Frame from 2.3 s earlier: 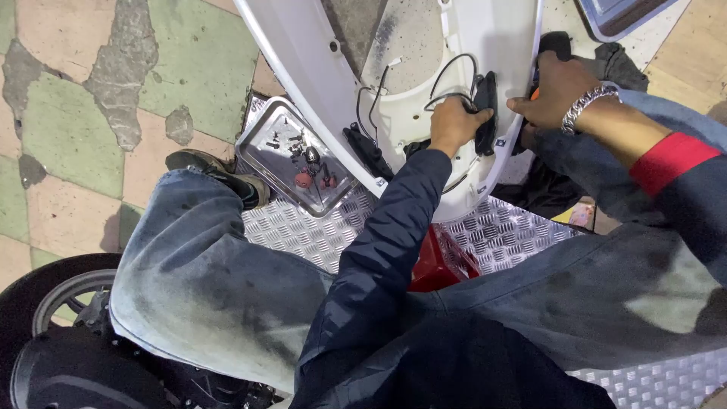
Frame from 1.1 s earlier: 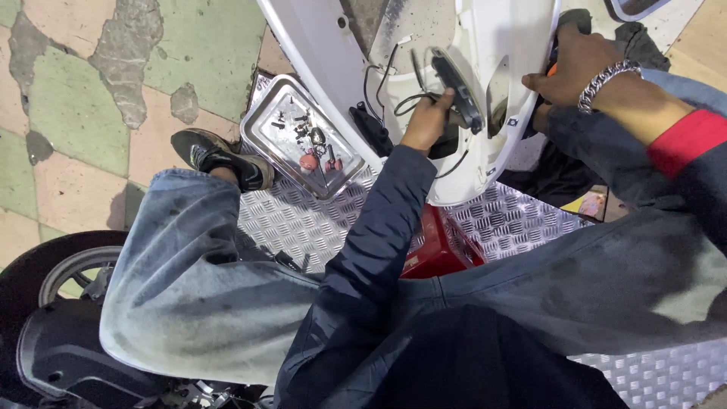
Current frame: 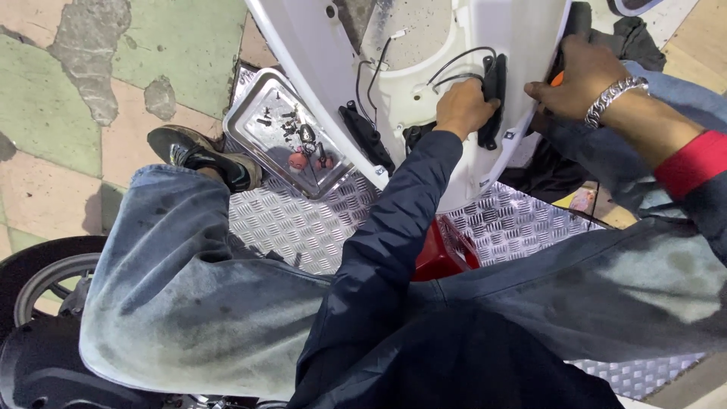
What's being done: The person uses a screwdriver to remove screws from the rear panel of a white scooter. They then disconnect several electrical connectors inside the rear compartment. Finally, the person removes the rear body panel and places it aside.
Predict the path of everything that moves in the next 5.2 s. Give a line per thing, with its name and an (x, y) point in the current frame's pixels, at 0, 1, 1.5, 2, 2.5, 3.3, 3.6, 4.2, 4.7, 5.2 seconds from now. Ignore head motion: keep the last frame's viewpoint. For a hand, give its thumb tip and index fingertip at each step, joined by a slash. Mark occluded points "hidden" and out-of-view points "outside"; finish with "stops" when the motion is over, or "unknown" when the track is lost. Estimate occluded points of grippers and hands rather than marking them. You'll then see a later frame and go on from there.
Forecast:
white scooter rear body panel: (426, 74) (434, 71) outside stops
orange and black screwdriver: (558, 78) (578, 98) (550, 60) (568, 66) (615, 125) (634, 9) outside hidden hidden (505, 45)
small dark screw: hidden hidden hidden (369, 81) (421, 112) (498, 85) hidden hidden hidden hidden
left hand: (496, 102)/(480, 100) (279, 122)/(279, 125) (286, 119)/(285, 121) (361, 102)/(347, 62) (407, 120)/(420, 96) (500, 106)/(493, 46) (500, 35)/(489, 46) (498, 56)/(485, 64) (502, 67)/(498, 57) (519, 103)/(491, 69)
right hand: (527, 88)/(562, 61) (554, 70)/(572, 67) (518, 73)/(533, 54) (559, 82)/(563, 31) (619, 149)/(622, 86) (593, 14)/outside (496, 4)/outside (486, 30)/(492, 18) (504, 27)/(500, 16) (509, 20)/outside

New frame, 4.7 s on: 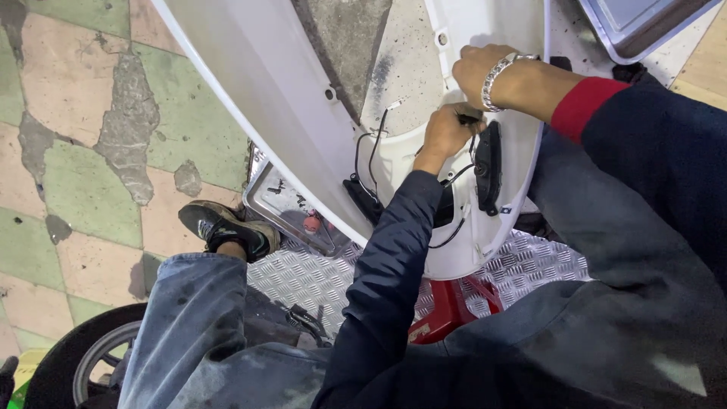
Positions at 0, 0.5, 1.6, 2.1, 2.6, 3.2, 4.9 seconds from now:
orange and black screwdriver: hidden (480, 114) (479, 114) (483, 111) (484, 112) (487, 112) (493, 100)
left hand: (485, 126)/(481, 116) (504, 161)/(475, 128) (502, 165)/(475, 134) (504, 166)/(475, 133) (504, 166)/(475, 133) (506, 166)/(477, 133) (495, 219)/(476, 164)
right hand: (478, 98)/(474, 86) (480, 94)/(444, 60) (470, 97)/(466, 63) (466, 96)/(468, 68) (458, 92)/(478, 55) (475, 93)/(482, 73) (484, 96)/(478, 76)

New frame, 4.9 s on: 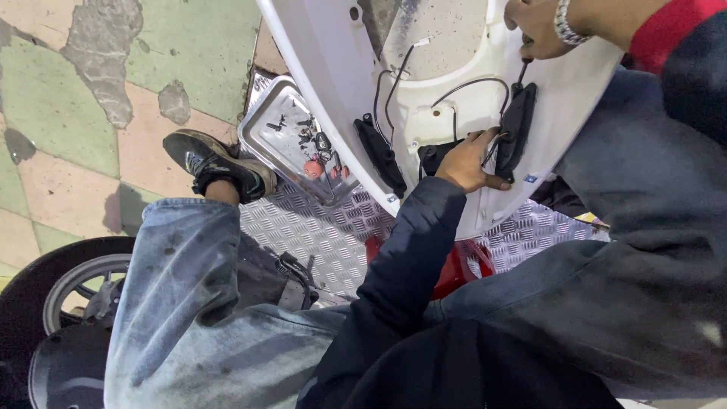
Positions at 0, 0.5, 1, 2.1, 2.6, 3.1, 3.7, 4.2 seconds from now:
black turn signal housing with wire: (516, 130) (513, 132) (508, 149) stops
orange and black screwdriver: (527, 59) (496, 67) (443, 81) (454, 193) (452, 186) (606, 139) (680, 248) (620, 191)
small dark screw: hidden hidden hidden hidden hidden hidden (476, 240) (498, 217)
left hand: (513, 188)/(500, 129) (510, 189)/(497, 129) (241, 125)/(242, 119) (283, 134)/(277, 127) (306, 125)/(306, 111) (345, 162)/(331, 140) (469, 254)/(480, 222) (503, 233)/(502, 205)

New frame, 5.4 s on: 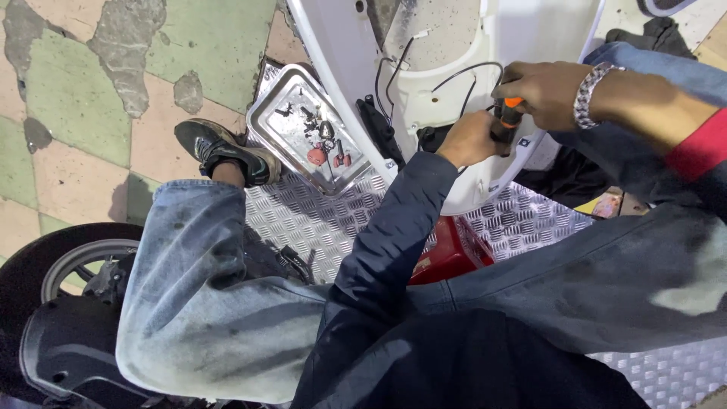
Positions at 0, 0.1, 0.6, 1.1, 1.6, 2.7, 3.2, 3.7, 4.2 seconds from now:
white scooter rear body panel: (449, 68) (449, 68) (445, 79) (452, 84) (454, 74) (455, 69) (456, 65) (459, 62) (462, 62)
orange and black screwdriver: (510, 111) (508, 111) (495, 122) (503, 120) stops
left hand: (511, 153)/(506, 147) (496, 168)/(493, 150) (488, 201)/(472, 166) (492, 199)/(477, 167) stops
right hand: (541, 107)/(494, 96) (509, 114)/(489, 99) (489, 125)/(459, 84) (481, 118)/(500, 88) (495, 130)/(480, 87) (481, 125)/(471, 89) (479, 112)/(507, 94) (480, 116)/(508, 90) (484, 113)/(507, 100)

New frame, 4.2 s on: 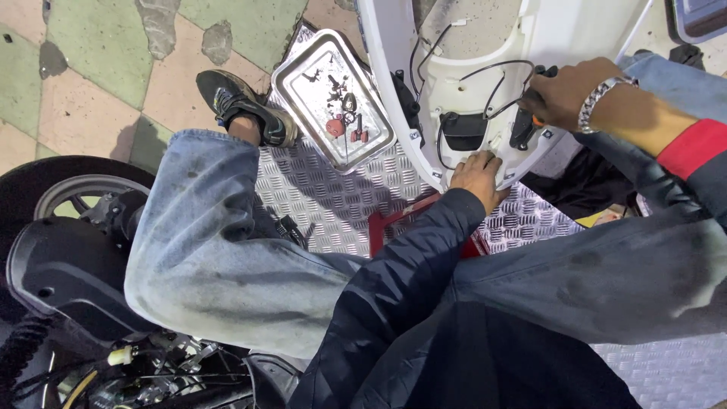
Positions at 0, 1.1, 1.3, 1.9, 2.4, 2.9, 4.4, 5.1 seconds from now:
white scooter rear body panel: (494, 62) (500, 65) (500, 66) (501, 62) (514, 8) (514, 8) outside outside
orange and black screwdriver: (535, 111) (537, 114) (537, 114) (536, 110) (439, 69) (342, 98) hidden hidden
left hand: (510, 193)/(500, 161) (513, 194)/(504, 164) (512, 194)/(513, 146) (507, 196)/(516, 147) (428, 103)/(422, 84) (345, 110)/(335, 110) unknown
right hand: (519, 101)/(542, 93) (533, 111)/(547, 96) (534, 116)/(549, 96) (531, 118)/(549, 100) (450, 108)/(461, 43) (437, 9)/outside unknown

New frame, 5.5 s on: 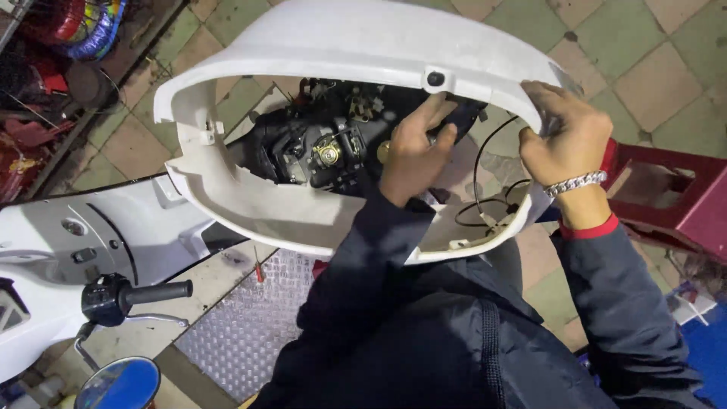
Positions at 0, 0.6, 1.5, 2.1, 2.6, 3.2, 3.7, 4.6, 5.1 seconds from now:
white scooter rear body panel: (363, 131) (372, 151) (378, 159) (379, 165) (387, 168) (391, 162) (378, 137) (357, 131) (362, 157)
wire bundle with white connectors: hidden (475, 112) (497, 119) (507, 138) hidden hidden (470, 69) (447, 57) (442, 102)
left hand: (451, 126)/(446, 86) (462, 97)/(459, 96) (498, 121)/(481, 125) (497, 124)/(488, 137) (502, 107)/(506, 111) (484, 58)/(496, 57) (480, 45)/(486, 79) (465, 64)/(456, 79) (453, 99)/(444, 103)
right hand: (537, 128)/(522, 87) (538, 39)/(520, 11) (527, 35)/(504, 5) (522, 37)/(500, 11) (519, 31)/(496, 10) (516, 39)/(493, 13) (503, 32)/(490, 13) (456, 24)/(437, 2) (454, 59)/(446, 23)

